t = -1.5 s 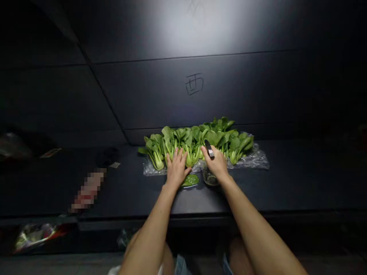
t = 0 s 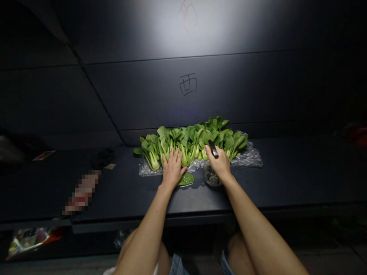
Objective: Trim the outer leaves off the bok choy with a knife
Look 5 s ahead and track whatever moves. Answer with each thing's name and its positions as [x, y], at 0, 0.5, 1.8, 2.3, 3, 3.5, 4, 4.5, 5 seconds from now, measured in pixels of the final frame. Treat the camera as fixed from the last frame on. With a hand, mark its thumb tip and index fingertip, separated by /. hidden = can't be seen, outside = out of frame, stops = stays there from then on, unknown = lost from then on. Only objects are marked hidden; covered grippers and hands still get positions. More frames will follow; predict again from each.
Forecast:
clear spray bottle with black nozzle: [213, 167] [215, 167] [222, 168] [223, 168] [225, 164] [218, 163] [215, 163] [212, 162] [215, 163]
left hand: [185, 166]/[183, 152] [185, 166]/[183, 152] [187, 164]/[187, 151] [189, 164]/[189, 152] [192, 166]/[193, 154] [192, 165]/[192, 154] unknown
right hand: [206, 146]/[207, 152] [208, 146]/[209, 151] [216, 145]/[215, 152] [217, 145]/[217, 153] [218, 143]/[218, 150] [211, 143]/[211, 148] [207, 141]/[207, 147] [203, 142]/[204, 148] [207, 143]/[209, 149]

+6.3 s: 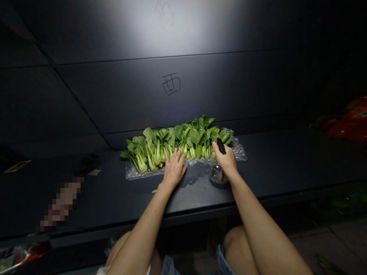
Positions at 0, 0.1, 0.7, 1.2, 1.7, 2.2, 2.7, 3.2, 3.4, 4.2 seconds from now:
clear spray bottle with black nozzle: [220, 167] [220, 167] [220, 163] [219, 161] [219, 162] [217, 162] [210, 164] [206, 165] stops
left hand: [184, 165]/[186, 153] [185, 165]/[186, 153] [198, 155]/[194, 150] [194, 148]/[191, 148] [198, 151]/[195, 147] [197, 154]/[196, 150] [189, 155]/[190, 151] [185, 157]/[186, 152] [181, 156]/[182, 151] [180, 160]/[178, 153]
right hand: [214, 143]/[213, 151] [215, 143]/[214, 150] [214, 142]/[214, 147] [212, 142]/[211, 147] [212, 142]/[212, 147] [208, 142]/[208, 149] [198, 146]/[201, 152] stops

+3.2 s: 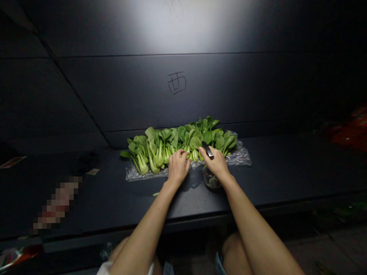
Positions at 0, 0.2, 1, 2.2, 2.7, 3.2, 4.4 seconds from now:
clear spray bottle with black nozzle: [210, 169] [210, 168] [210, 167] [209, 166] [208, 166] [203, 167] [195, 168]
left hand: [188, 159]/[189, 154] [184, 158]/[185, 152] [183, 161]/[181, 154] [182, 157]/[179, 154] [182, 158]/[182, 152] [180, 158]/[180, 151] [175, 158]/[176, 151]
right hand: [200, 148]/[202, 155] [200, 147]/[201, 155] [201, 147]/[203, 155] [200, 146]/[202, 155] [199, 146]/[200, 154] [191, 149]/[194, 157] [181, 152]/[184, 158]

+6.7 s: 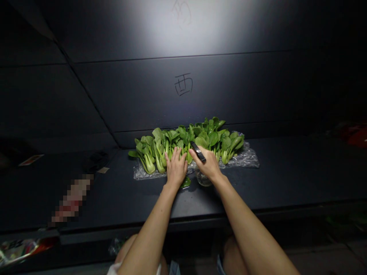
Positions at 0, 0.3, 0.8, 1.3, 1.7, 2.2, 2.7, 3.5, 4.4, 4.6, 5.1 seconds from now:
clear spray bottle with black nozzle: [202, 167] [198, 165] [204, 166] [214, 165] [219, 165] [225, 167] [230, 168] [224, 169] [205, 164] [200, 162] [193, 159]
left hand: [185, 160]/[187, 153] [184, 160]/[185, 152] [185, 160]/[186, 153] [185, 161]/[187, 154] [185, 161]/[187, 154] [187, 161]/[189, 153] [191, 163]/[193, 154] [188, 162]/[191, 154] [177, 162]/[179, 153] [176, 161]/[178, 153] [171, 158]/[170, 149]
right hand: [190, 150]/[193, 156] [185, 151]/[187, 153] [191, 152]/[193, 153] [205, 147]/[205, 152] [213, 144]/[211, 150] [219, 145]/[218, 152] [224, 145]/[222, 153] [216, 147]/[217, 156] [198, 145]/[200, 153] [192, 146]/[195, 152] [181, 143]/[185, 150]

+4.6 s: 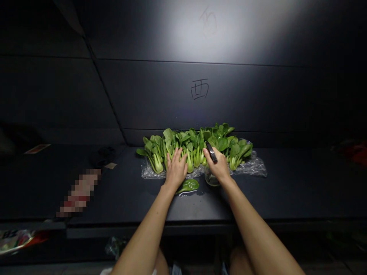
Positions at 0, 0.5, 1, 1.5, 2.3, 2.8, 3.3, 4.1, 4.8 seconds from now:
clear spray bottle with black nozzle: [212, 167] [203, 163] [199, 166] [196, 168] [201, 170] [205, 169] stops
left hand: [185, 163]/[187, 155] [180, 159]/[180, 150] [177, 159]/[177, 150] [174, 159]/[174, 151] [179, 163]/[177, 152] [194, 166]/[185, 160] [184, 162]/[183, 160] [190, 165]/[186, 158] [179, 158]/[179, 152]
right hand: [204, 149]/[206, 156] [193, 146]/[195, 153] [187, 150]/[189, 155] [185, 153]/[187, 158] [191, 153]/[193, 159] [197, 151]/[198, 158] [199, 150]/[199, 157] [202, 149]/[202, 156] [196, 152]/[198, 160]

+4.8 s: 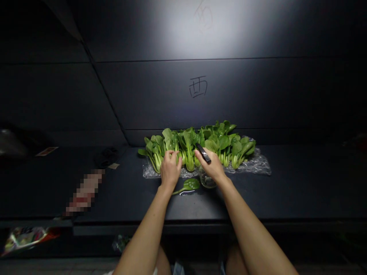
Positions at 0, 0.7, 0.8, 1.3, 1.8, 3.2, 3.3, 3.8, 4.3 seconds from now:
clear spray bottle with black nozzle: [206, 168] [199, 170] [198, 170] [200, 170] [206, 168] [220, 170] [221, 170] [227, 169] [236, 171]
left hand: [179, 157]/[179, 152] [170, 157]/[169, 152] [170, 158]/[168, 152] [172, 157]/[170, 152] [174, 158]/[172, 152] [180, 160]/[179, 153] [181, 160]/[180, 153] [186, 161]/[186, 155] [190, 163]/[190, 156]
right hand: [196, 151]/[198, 159] [185, 157]/[188, 161] [183, 157]/[186, 160] [187, 156]/[190, 160] [196, 150]/[198, 158] [213, 150]/[213, 155] [214, 150]/[214, 155] [221, 148]/[220, 155] [232, 149]/[230, 156]

